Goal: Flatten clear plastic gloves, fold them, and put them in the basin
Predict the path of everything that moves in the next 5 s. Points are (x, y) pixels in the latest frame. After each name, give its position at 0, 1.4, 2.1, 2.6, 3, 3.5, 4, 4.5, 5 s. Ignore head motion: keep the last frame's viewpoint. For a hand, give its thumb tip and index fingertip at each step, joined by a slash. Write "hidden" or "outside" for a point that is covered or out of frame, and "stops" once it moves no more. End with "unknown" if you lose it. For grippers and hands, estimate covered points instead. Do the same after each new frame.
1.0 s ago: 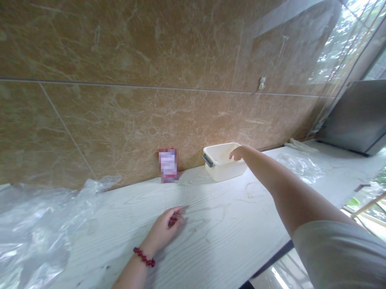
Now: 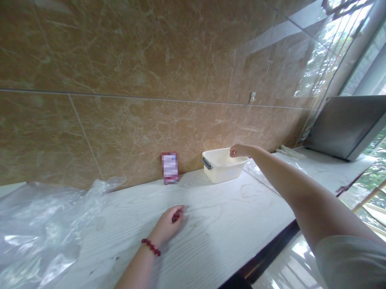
left hand: (184, 216)/(185, 207) (183, 217)/(185, 213) (174, 214)/(176, 206) (125, 215)/(129, 208) (117, 196)/(119, 189) (117, 187)/(118, 184) (115, 197)/(115, 199) (112, 191)/(114, 195) (108, 182)/(109, 187)
right hand: (233, 158)/(232, 157) (177, 201)/(178, 205) stops

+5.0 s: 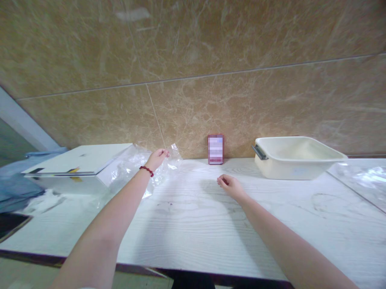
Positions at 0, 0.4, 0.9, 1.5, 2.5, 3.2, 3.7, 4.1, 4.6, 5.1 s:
clear plastic glove: (167, 164) (180, 165) (202, 187) (209, 202) (221, 190) (215, 165) (212, 164) (215, 191) (218, 207) (220, 207)
left hand: (168, 151)/(168, 155) (183, 150)/(183, 152) (200, 165)/(199, 168) (199, 193)/(197, 190) (201, 162)/(198, 162) (204, 162)/(201, 160) (197, 164)/(197, 165) (202, 205)/(206, 203) (194, 217)/(202, 212) (242, 261)/(234, 227)
right hand: (219, 179)/(219, 184) (219, 179)/(219, 180) (235, 171)/(213, 177) (219, 193)/(221, 194) (223, 162)/(228, 167) (231, 142)/(229, 142) (231, 167)/(227, 164) (232, 218)/(224, 211) (241, 239)/(230, 230) (254, 254)/(237, 240)

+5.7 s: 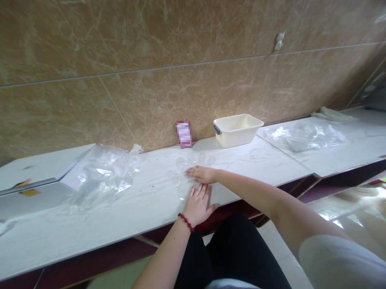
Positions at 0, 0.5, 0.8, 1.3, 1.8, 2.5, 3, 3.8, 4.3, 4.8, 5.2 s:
clear plastic glove: (192, 175) (190, 175) (189, 173) (190, 172) (189, 172) (193, 169) (195, 171) (191, 174) (184, 173) stops
left hand: (218, 205)/(212, 186) (218, 204)/(212, 186) (217, 204)/(212, 186) (218, 205)/(211, 184) (203, 189)/(203, 179) (207, 189)/(209, 177) (195, 182)/(197, 169) (173, 159)/(171, 153) (167, 172)/(161, 173) (166, 169)/(167, 170) (173, 165)/(168, 162)
right hand: (194, 180)/(186, 175) (194, 170)/(187, 163) unknown

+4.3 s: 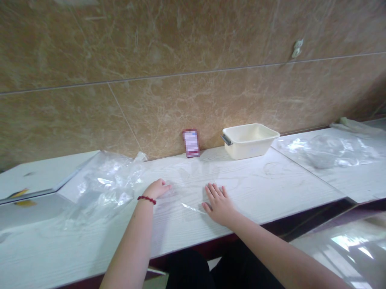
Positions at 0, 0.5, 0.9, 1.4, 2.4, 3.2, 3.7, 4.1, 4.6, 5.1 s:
left hand: (171, 186)/(165, 186) (171, 182)/(172, 183) (179, 179)/(174, 174) (180, 176)/(180, 176) (185, 195)/(185, 183) (186, 198)/(186, 186) unknown
right hand: (204, 204)/(206, 188) (188, 178)/(184, 177) (189, 180)/(186, 174) (189, 182)/(182, 176) (196, 185)/(193, 188) (196, 183)/(193, 183) (196, 191)/(192, 183) (200, 188)/(196, 181) stops

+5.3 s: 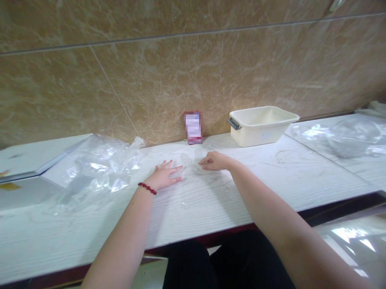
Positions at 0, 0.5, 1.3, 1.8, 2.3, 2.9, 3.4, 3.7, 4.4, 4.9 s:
clear plastic glove: (196, 177) (200, 175) (202, 173) (210, 164) (215, 161) (212, 162) (210, 164) stops
left hand: (183, 178)/(182, 167) (180, 172)/(180, 163) (179, 172)/(179, 163) (201, 161)/(201, 154) (211, 150)/(210, 149) (208, 158)/(208, 155) (203, 161)/(205, 156) (203, 161)/(205, 156) (220, 172)/(215, 162) (221, 175)/(212, 165)
right hand: (203, 168)/(200, 164) (229, 152)/(230, 152) (226, 154)/(226, 154) (220, 149)/(221, 151) (214, 150)/(216, 151) (215, 156)/(214, 155) (217, 166)/(215, 161) (215, 169)/(212, 162) (217, 171)/(213, 161) (218, 172)/(213, 162)

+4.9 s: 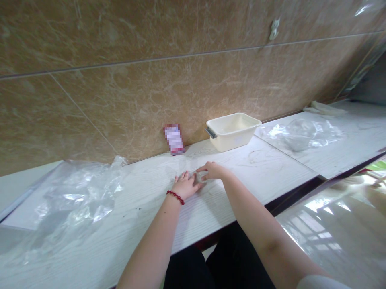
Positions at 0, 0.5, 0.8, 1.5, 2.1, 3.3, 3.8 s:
clear plastic glove: (193, 176) (193, 175) (193, 175) (188, 183) (189, 196) (192, 200) (193, 199)
left hand: (203, 184)/(195, 174) (204, 183)/(200, 175) (201, 184)/(198, 177) (180, 197)/(180, 190) (191, 231)/(190, 212) (192, 226)/(193, 210) (187, 223)/(191, 220)
right hand: (201, 180)/(196, 171) (201, 179)/(196, 171) (202, 181)/(199, 169) (203, 177)/(199, 165) (218, 218)/(210, 209) (212, 208)/(210, 207) (215, 218)/(205, 200)

